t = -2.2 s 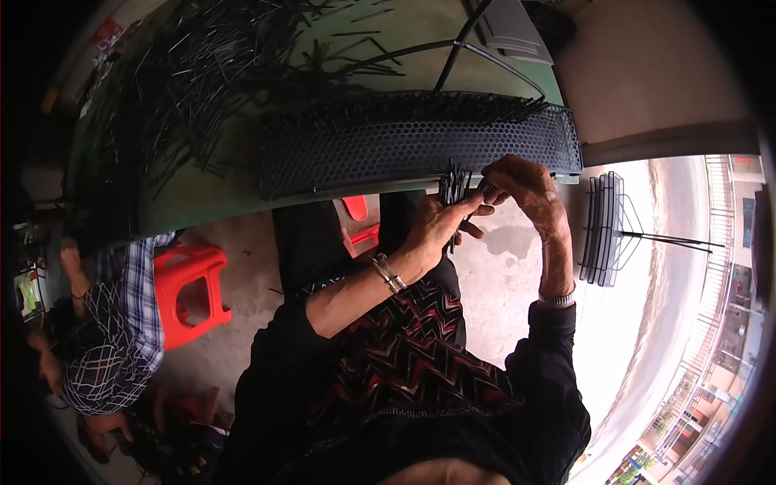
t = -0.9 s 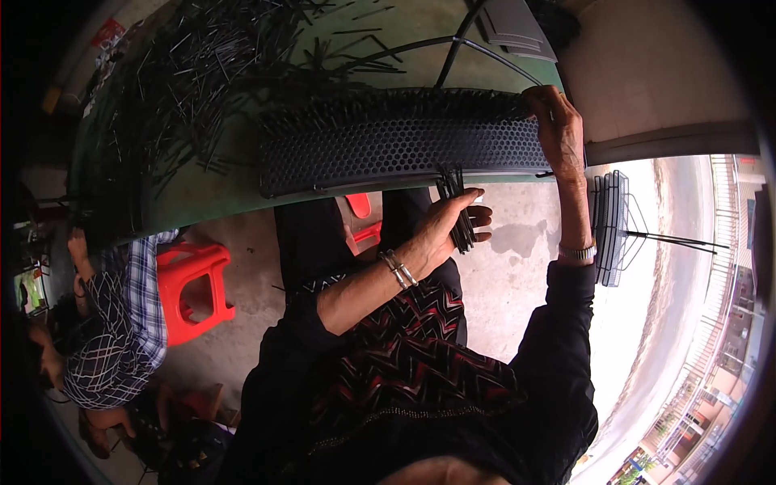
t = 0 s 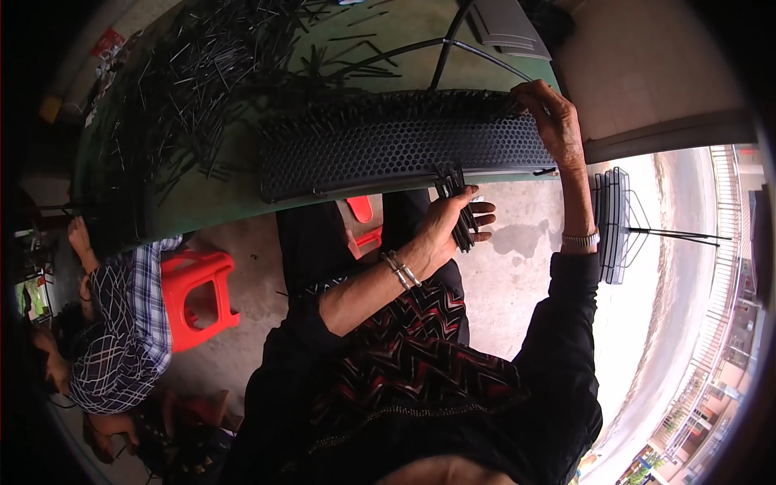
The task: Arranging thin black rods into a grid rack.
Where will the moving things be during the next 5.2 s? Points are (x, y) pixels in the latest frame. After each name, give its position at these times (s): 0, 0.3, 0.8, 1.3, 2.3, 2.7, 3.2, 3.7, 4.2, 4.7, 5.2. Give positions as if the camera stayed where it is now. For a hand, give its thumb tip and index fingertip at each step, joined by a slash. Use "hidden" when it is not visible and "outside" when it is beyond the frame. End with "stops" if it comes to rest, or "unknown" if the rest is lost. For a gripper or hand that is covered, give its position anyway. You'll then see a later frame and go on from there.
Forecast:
thin black rods: hidden hidden hidden hidden (526, 144) (531, 111) (530, 110) (528, 111) hidden hidden hidden
thin black rods: hidden hidden hidden hidden hidden hidden hidden hidden hidden (511, 155) (518, 112)
right hand: (522, 99)/(517, 92) (523, 101)/(517, 93) (520, 106)/(515, 98) (515, 114)/(510, 102) (546, 132)/(541, 128) (547, 102)/(546, 98) (542, 100)/(544, 94) (537, 102)/(538, 96) (522, 106)/(522, 99) (529, 142)/(527, 140) (528, 108)/(532, 103)

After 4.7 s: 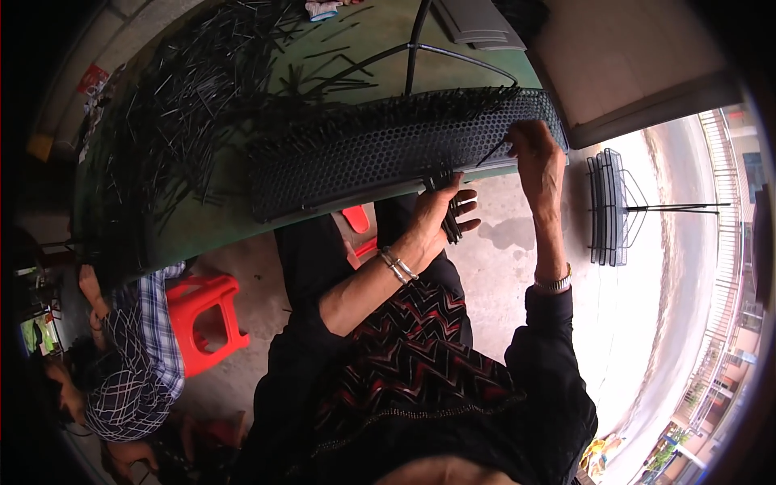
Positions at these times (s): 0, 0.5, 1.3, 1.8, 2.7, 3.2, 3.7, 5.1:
bundle of thin black rods: (447, 204) (450, 203) (451, 209) (458, 201) (457, 194) stops
thin black rods: (495, 149) (498, 105) (530, 108) (517, 97) hidden hidden hidden hidden
thin black rods: hidden hidden hidden hidden hidden (483, 176) (524, 105) hidden
left hand: (462, 173)/(467, 180) (462, 176)/(471, 184) (459, 180)/(466, 186) (472, 174)/(478, 181) (466, 175)/(471, 181) (477, 173)/(482, 181) (471, 171)/(477, 178) (485, 173)/(480, 183)
right hand: (510, 134)/(509, 132) (506, 100)/(510, 95) (551, 98)/(550, 98) (517, 102)/(521, 97) (526, 91)/(528, 84) (497, 155)/(495, 158) (546, 94)/(544, 94) (529, 130)/(523, 131)

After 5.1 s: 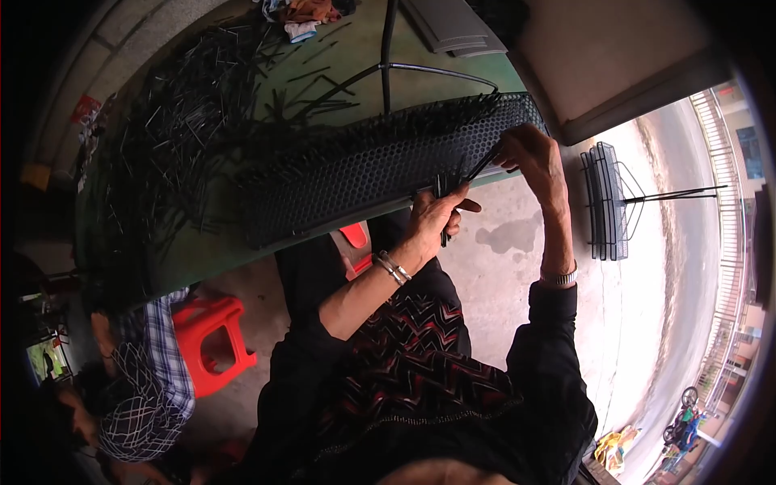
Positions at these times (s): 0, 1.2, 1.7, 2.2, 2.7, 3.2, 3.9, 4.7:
thin black rods: (484, 161) (493, 111) (501, 109) hidden hidden hidden hidden hidden
thin black rods: hidden hidden hidden (472, 182) (498, 137) (502, 116) hidden hidden
left hand: (469, 185)/(465, 196) (457, 187)/(468, 191) (457, 182)/(470, 187) (469, 193)/(476, 197) (460, 179)/(467, 188) (455, 188)/(465, 190) (468, 184)/(474, 188) (473, 178)/(481, 185)
right hand: (509, 137)/(504, 138) (503, 101)/(504, 98) (504, 114)/(512, 111) (480, 160)/(478, 167) (523, 126)/(519, 127) (521, 107)/(519, 104) (497, 127)/(502, 122) (485, 159)/(477, 160)

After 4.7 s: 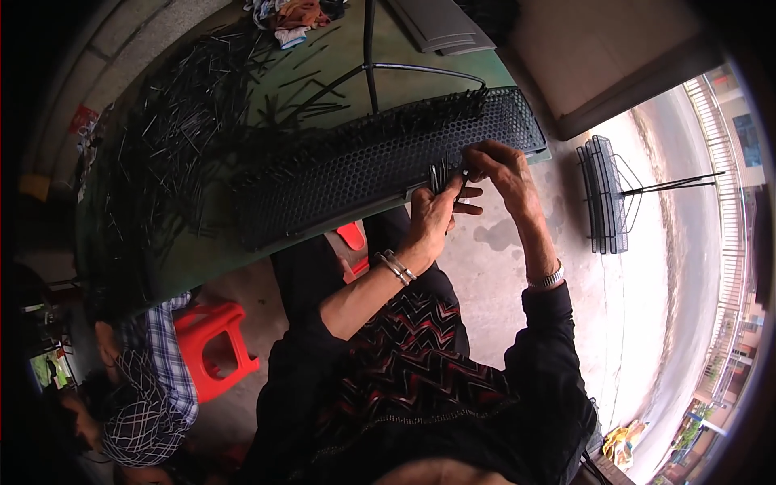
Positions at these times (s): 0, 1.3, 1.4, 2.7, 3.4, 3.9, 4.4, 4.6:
bundle of thin black rods: (443, 190) (448, 210) (448, 210) (442, 204) (444, 205) (444, 200) stops
thin black rods: (462, 179) (494, 98) (493, 98) hidden hidden hidden hidden hidden
thin black rods: hidden hidden hidden (467, 178) (500, 112) (497, 104) (493, 103) (488, 103)
left hand: (463, 173)/(472, 180) (457, 188)/(466, 189) (456, 187)/(466, 189) (459, 181)/(465, 185) (453, 183)/(464, 186) (452, 179)/(464, 188) stops
right hand: (474, 153)/(467, 155) (515, 84)/(515, 84) (513, 83)/(512, 84) (485, 150)/(483, 154) (517, 95)/(514, 93) (515, 89)/(512, 89) (506, 94)/(504, 92) (498, 96)/(496, 93)

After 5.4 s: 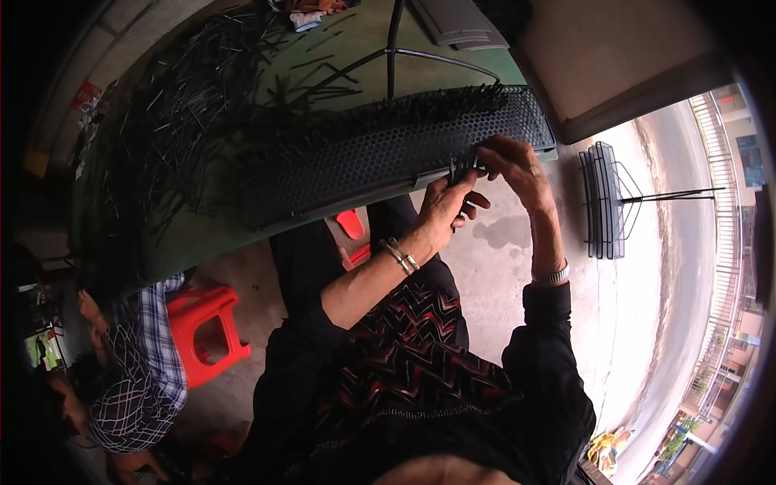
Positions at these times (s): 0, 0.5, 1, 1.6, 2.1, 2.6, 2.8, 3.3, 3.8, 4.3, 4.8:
thin black rods: hidden (481, 164) (514, 108) (501, 100) hidden hidden hidden hidden hidden hidden hidden
thin black rods: hidden hidden hidden hidden hidden (481, 168) (518, 118) (509, 112) (510, 110) stops
left hand: (475, 171)/(482, 183) (462, 162)/(475, 178) (459, 170)/(472, 180) (458, 171)/(468, 181) (467, 168)/(476, 180) (472, 171)/(480, 181) (464, 171)/(471, 182) (450, 172)/(465, 179) (454, 173)/(467, 181) (453, 176)/(465, 181) (461, 172)/(475, 184)
right hand: (482, 152)/(480, 154) (506, 141)/(502, 143) (536, 97)/(535, 95) (512, 97)/(510, 91) (514, 109)/(518, 98) (504, 144)/(499, 147) (544, 114)/(542, 112) (537, 105)/(534, 102) (535, 103)/(530, 99) (522, 104)/(520, 98) (505, 122)/(510, 111)

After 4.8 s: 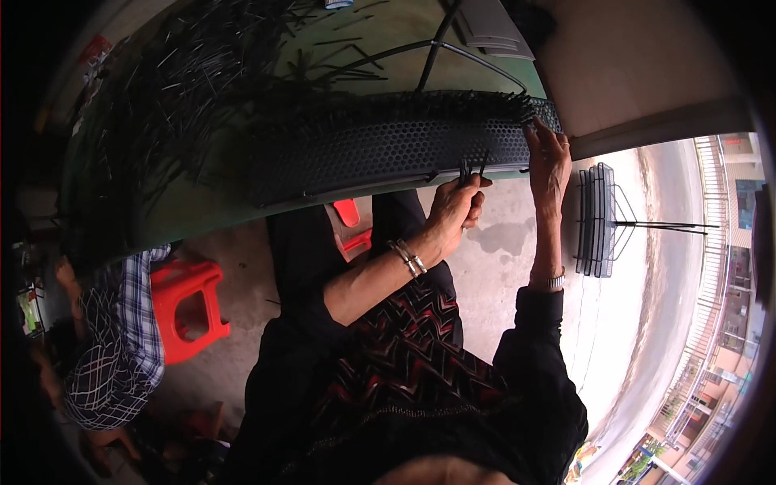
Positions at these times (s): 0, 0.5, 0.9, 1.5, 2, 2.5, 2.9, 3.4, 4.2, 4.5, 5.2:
thin black rods: hidden (475, 173) (528, 121) (525, 114) (518, 110) hidden hidden hidden hidden hidden hidden
thin black rods: hidden hidden hidden hidden hidden (475, 173) (496, 169) (529, 126) (520, 124) (516, 121) (518, 109)
left hand: (477, 173)/(488, 187) (484, 175)/(493, 193) (471, 169)/(478, 187) (468, 171)/(481, 186) (470, 168)/(485, 187) (482, 173)/(494, 188) (475, 170)/(487, 189) (483, 179)/(498, 207) (482, 180)/(499, 211) (479, 178)/(497, 206) (491, 188)/(504, 200)
right hand: (525, 131)/(530, 121) (490, 170)/(484, 171) (552, 120)/(548, 115) (541, 110)/(541, 110) (527, 108)/(525, 103) (484, 163)/(481, 164) (525, 149)/(520, 150) (556, 124)/(554, 120) (544, 121)/(543, 118) (542, 118)/(540, 115) (519, 116)/(519, 102)

